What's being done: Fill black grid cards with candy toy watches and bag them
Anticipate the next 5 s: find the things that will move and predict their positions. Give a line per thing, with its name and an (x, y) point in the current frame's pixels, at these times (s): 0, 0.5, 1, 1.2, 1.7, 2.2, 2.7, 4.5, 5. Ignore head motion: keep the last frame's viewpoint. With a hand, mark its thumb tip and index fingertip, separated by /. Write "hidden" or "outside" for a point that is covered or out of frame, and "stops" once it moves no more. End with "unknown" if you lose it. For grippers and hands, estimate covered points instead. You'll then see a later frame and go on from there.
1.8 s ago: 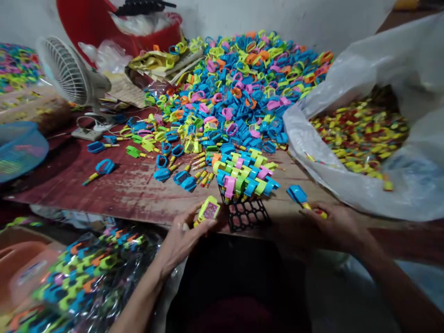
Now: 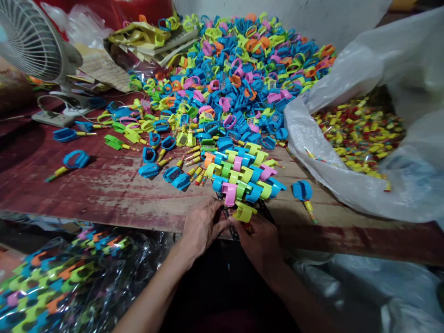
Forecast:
blue candy toy watch: (302, 191) (302, 191) (302, 191) (302, 191) (302, 191) (303, 188) (290, 197) hidden (249, 206)
yellow candy toy watch: (132, 136) (132, 136) (132, 136) (132, 136) (132, 136) (132, 136) (132, 136) hidden (105, 130)
left hand: (229, 219)/(226, 208) (224, 223)/(228, 207) (224, 225)/(224, 205) (242, 218)/(240, 186) (239, 214)/(241, 190) (238, 204)/(254, 179) (241, 203)/(249, 183) (129, 144)/(132, 127) (129, 135)/(129, 137)
right hand: (234, 216)/(231, 211) (231, 215)/(229, 212) (234, 215)/(230, 211) (236, 219)/(229, 211) (238, 220)/(233, 213) (310, 205)/(312, 206) (298, 213)/(296, 214) unknown

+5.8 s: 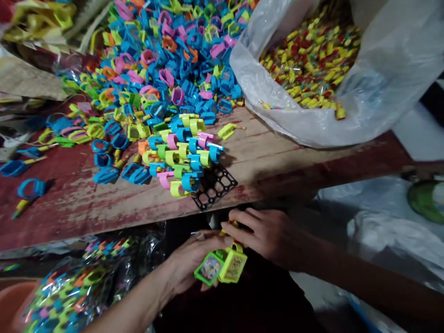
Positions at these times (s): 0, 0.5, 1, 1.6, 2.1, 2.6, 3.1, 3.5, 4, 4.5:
black grid card with toy watches: (191, 165) (191, 165) (191, 165) (186, 163) (181, 159) (174, 159) (182, 154) (185, 153) (175, 161) (175, 161)
yellow candy toy watch: (233, 265) (238, 188) (224, 177) (214, 173) (218, 176) (204, 177) (210, 177) (210, 172) (205, 176) (205, 176)
green candy toy watch: (210, 268) (178, 249) hidden hidden hidden (158, 258) (146, 232) (136, 210) (124, 186) (193, 173)
left hand: (232, 238)/(234, 242) (197, 247)/(202, 232) (179, 211)/(198, 181) (191, 212)/(209, 176) (190, 215)/(208, 179) (187, 237)/(189, 215) (195, 181)/(199, 165) (197, 172)/(198, 174) (119, 125)/(151, 129) (172, 76)/(201, 93)
right hand: (240, 235)/(226, 227) (235, 195)/(227, 196) (217, 180)/(214, 185) (209, 181)/(204, 178) (213, 184)/(206, 178) (225, 207)/(217, 212) (213, 185)/(210, 181) (212, 184)/(210, 186) (222, 181)/(216, 179) (229, 178)/(224, 184)

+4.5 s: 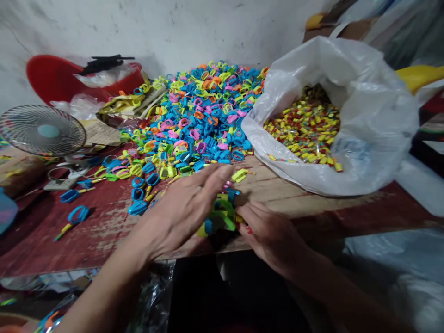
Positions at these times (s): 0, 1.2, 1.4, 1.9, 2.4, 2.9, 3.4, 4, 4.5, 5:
black grid card with toy watches: (219, 205) (206, 198) (207, 197) (208, 197) (209, 197) (207, 198) (201, 202) (199, 203) (197, 197) (202, 206)
green candy toy watch: (222, 215) (244, 215) (240, 218) (239, 216) (235, 212) (227, 215) stops
left hand: (219, 168)/(227, 165) (224, 220)/(227, 197) (224, 219)/(227, 196) (235, 218)/(228, 195) (233, 209)/(229, 200) (233, 207)/(231, 181) (237, 204)/(238, 185) (230, 200)/(231, 182) (212, 191)/(212, 166) (166, 159)/(166, 157)
right hand: (243, 219)/(239, 224) (239, 219)/(234, 219) (239, 220)/(232, 220) (238, 222)/(233, 223) (240, 222)/(228, 218) (247, 212)/(233, 201) (238, 210)/(226, 200) (248, 198)/(241, 194) (236, 189)/(236, 193) (214, 160)/(216, 165)

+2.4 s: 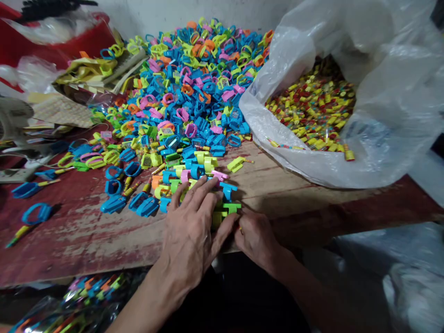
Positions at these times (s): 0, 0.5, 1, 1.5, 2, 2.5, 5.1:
black grid card with toy watches: (201, 192) (199, 193) (192, 196) (189, 198) (186, 192) (193, 202) (193, 200)
green candy toy watch: (232, 208) (223, 212) stops
left hand: (231, 212)/(226, 200) (232, 211)/(229, 176) (236, 205)/(237, 180) (228, 200)/(228, 176) (204, 190)/(204, 156) (146, 146)/(147, 144) (235, 245)/(247, 226)
right hand: (237, 221)/(223, 216) (246, 209)/(230, 196) (235, 207)/(221, 195) (247, 193)/(238, 188) (233, 181)/(232, 185) (206, 147)/(209, 153) (226, 205)/(217, 198)

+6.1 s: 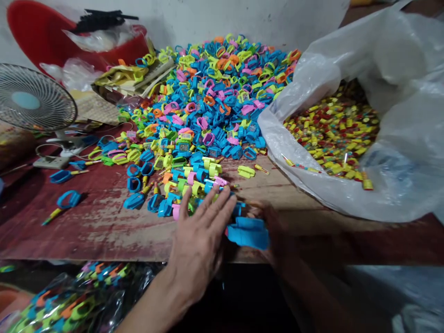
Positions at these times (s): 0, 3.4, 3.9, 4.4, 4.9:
yellow candy toy watch: hidden (128, 163) (99, 191) (95, 279) (93, 272)
green candy toy watch: hidden hidden (109, 178) (123, 266) (116, 264)
pink candy toy watch: hidden (122, 159) (94, 188) (103, 267) (106, 258)
left hand: (226, 224)/(239, 198) (128, 159)/(128, 156) (103, 186)/(103, 185) (103, 273)/(115, 260) (95, 270)/(111, 260)

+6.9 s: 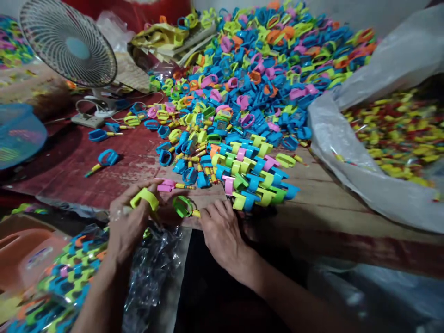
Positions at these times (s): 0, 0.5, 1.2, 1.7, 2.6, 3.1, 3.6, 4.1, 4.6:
yellow candy toy watch: (145, 199) (215, 223) (230, 212) (216, 220) (227, 210) (211, 226) (223, 220) (229, 216) (217, 222)
green candy toy watch: (183, 206) (282, 240) (264, 217) (263, 217) (260, 219) (287, 226) (274, 232) (263, 225) (255, 219)
left hand: (155, 186)/(156, 180) (218, 222)/(225, 211) (231, 208)/(241, 202) (231, 213)/(226, 198) (242, 201)/(233, 187) (223, 212)/(223, 204) (228, 212)/(232, 199) (229, 209)/(235, 206) (234, 215)/(235, 206)
right hand: (206, 216)/(201, 218) (262, 238)/(255, 238) (248, 209)/(245, 216) (246, 210)/(243, 213) (248, 209)/(244, 213) (255, 216)/(254, 217) (253, 228)/(248, 223) (246, 223)/(243, 218) (243, 220)/(241, 217)

